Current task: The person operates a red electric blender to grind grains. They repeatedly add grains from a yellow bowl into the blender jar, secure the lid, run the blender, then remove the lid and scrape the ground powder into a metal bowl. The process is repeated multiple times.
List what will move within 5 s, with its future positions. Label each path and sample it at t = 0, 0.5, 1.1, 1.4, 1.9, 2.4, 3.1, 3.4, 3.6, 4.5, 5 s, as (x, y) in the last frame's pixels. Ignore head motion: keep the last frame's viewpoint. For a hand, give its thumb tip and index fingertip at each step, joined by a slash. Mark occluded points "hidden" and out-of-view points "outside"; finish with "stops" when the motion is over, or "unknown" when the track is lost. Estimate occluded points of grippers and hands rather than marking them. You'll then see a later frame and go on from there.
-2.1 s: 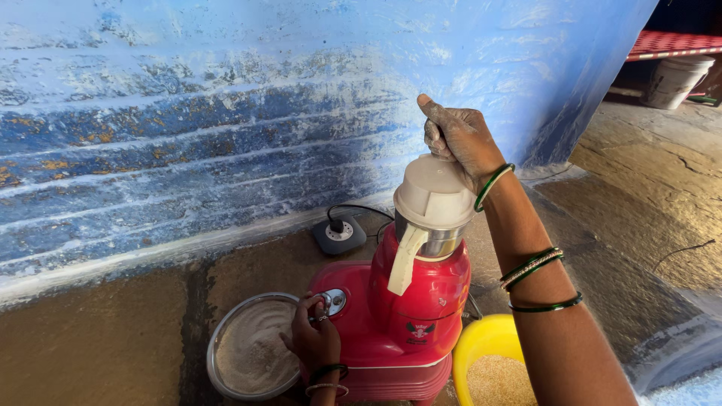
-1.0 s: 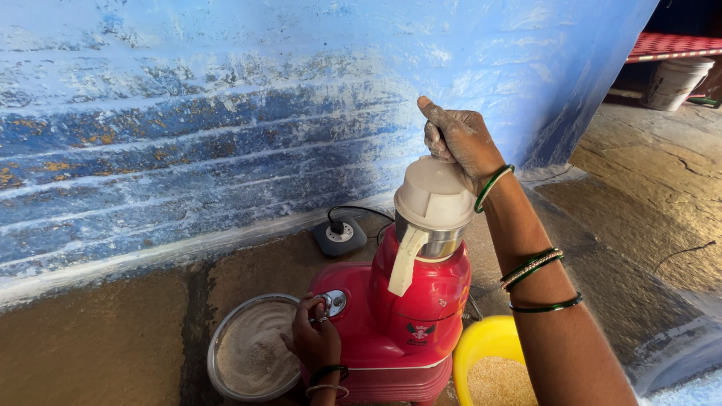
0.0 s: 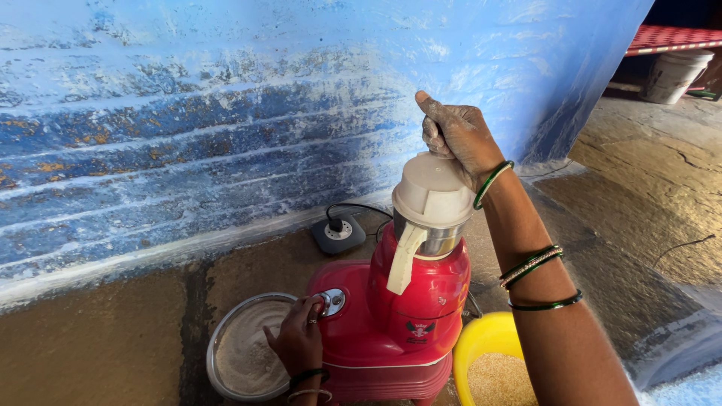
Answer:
steel blender jar with white handle: (428, 236) (428, 236) (428, 236) (428, 236) (431, 228) (469, 275) outside outside outside outside outside
translucent white plastic jar lid: (434, 191) (435, 191) (435, 191) (435, 192) (433, 183) (472, 212) outside outside outside outside outside
left hand: (315, 305)/(316, 299) (317, 304)/(315, 298) (318, 302)/(314, 300) (326, 307)/(318, 299) (420, 217)/(416, 231) (434, 275)/(448, 293) outside outside outside outside outside
right hand: (419, 95)/(436, 133) (421, 96)/(436, 134) (422, 97)/(438, 135) (422, 96)/(438, 134) (474, 72)/(472, 113) (567, 51)/(552, 114) (472, 370)/(461, 394) (475, 375)/(462, 401) (464, 376)/(451, 404) outside outside/(424, 400)

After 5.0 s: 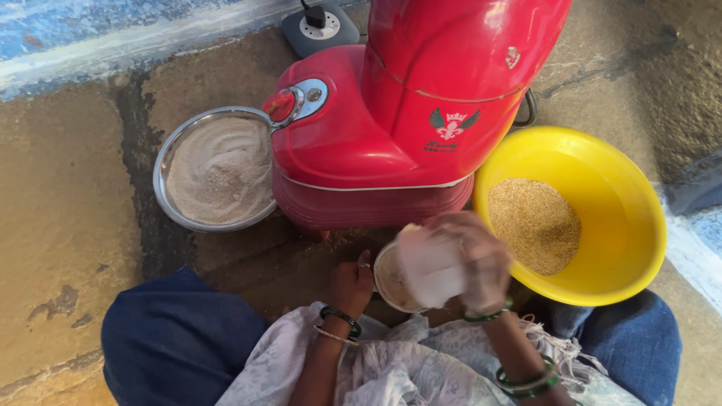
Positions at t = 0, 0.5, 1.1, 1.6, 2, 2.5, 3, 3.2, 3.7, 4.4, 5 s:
steel blender jar with white handle: (399, 280) (411, 275) (414, 275) (415, 282) (414, 280) (415, 282) (416, 283) (416, 285) (417, 284) (417, 276) (416, 277)
translucent white plastic jar lid: (432, 266) (537, 214) (562, 211) stops
left hand: (367, 253)/(367, 279) (372, 251)/(370, 273) (380, 253)/(374, 275) stops
right hand: (460, 245)/(437, 232) (587, 184)/(575, 182) (394, 287)/(393, 253) (411, 277)/(399, 270) (428, 295)/(429, 288) (421, 278)/(418, 266) (410, 301)/(397, 291) (409, 295)/(399, 288) (422, 268)/(419, 261) (410, 287)/(413, 280) (397, 298)/(391, 293)

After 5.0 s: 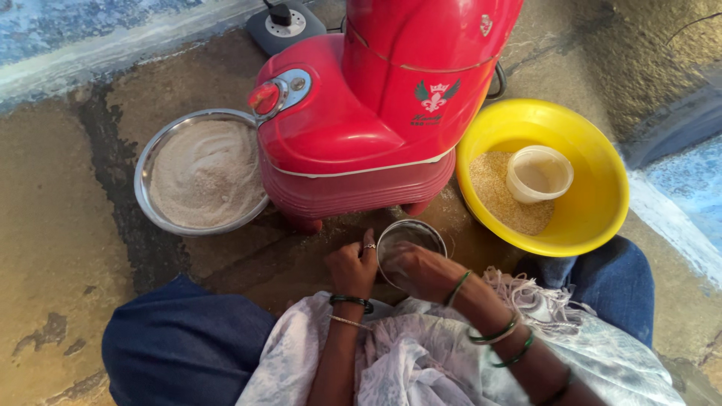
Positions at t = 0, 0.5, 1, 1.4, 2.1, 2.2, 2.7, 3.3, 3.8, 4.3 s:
translucent white plastic jar lid: (539, 174) (539, 174) (539, 174) (539, 174) (538, 171) (539, 173) (528, 173) (458, 216) (423, 247) (420, 249)
left hand: (373, 232)/(366, 258) (368, 232)/(368, 257) (370, 234)/(365, 258) (372, 235)/(370, 256) (373, 235)/(373, 251) (373, 236)/(372, 254) (371, 236)/(370, 254) (372, 237)/(371, 260) (358, 229)/(366, 260) (369, 228)/(370, 256)
right hand: (394, 276)/(387, 272) (424, 244)/(419, 240) (411, 270)/(412, 265) (414, 250)/(401, 235) (531, 199)/(531, 188) (538, 197)/(539, 195) (549, 182)/(555, 192) (502, 230)/(502, 218) (449, 281)/(446, 271) (454, 299)/(445, 281)

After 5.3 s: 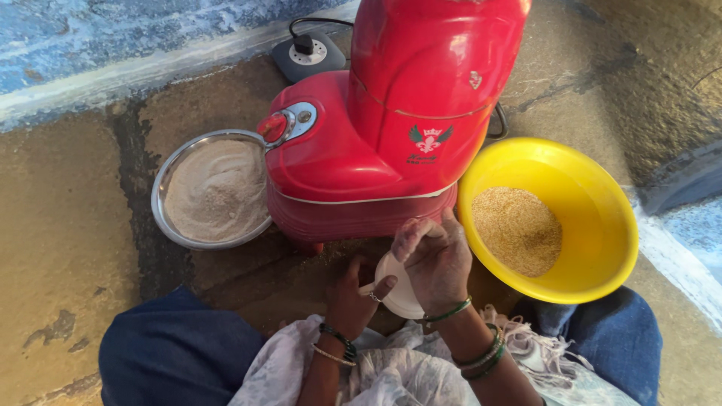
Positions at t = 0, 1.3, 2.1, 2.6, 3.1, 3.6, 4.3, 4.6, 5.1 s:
steel blender jar with white handle: (404, 295) (433, 318) outside outside outside outside outside stops
translucent white plastic jar lid: (406, 280) (483, 340) outside outside outside outside outside outside outside
left hand: (396, 281)/(373, 266) (437, 291)/(406, 258) outside outside/(457, 7) outside (504, 38)/(463, 31) (307, 132)/(264, 106) (287, 142)/(247, 117) (282, 144)/(252, 118)
right hand: (454, 211)/(419, 241) (542, 196)/(505, 246) outside outside outside outside outside outside outside

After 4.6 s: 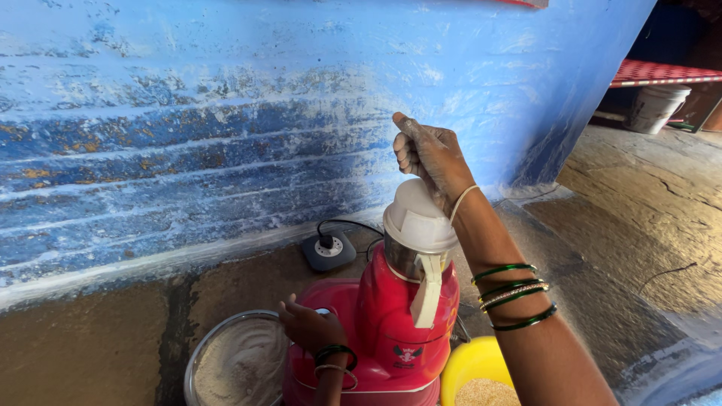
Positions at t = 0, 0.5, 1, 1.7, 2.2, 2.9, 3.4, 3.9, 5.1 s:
right hand: (398, 116)/(398, 145) (397, 119)/(397, 146) (397, 120)/(396, 143) (410, 122)/(404, 139) (417, 120)/(416, 141) (428, 122)/(419, 117) (430, 124)/(421, 117) (430, 122)/(421, 118) (424, 120)/(418, 137)

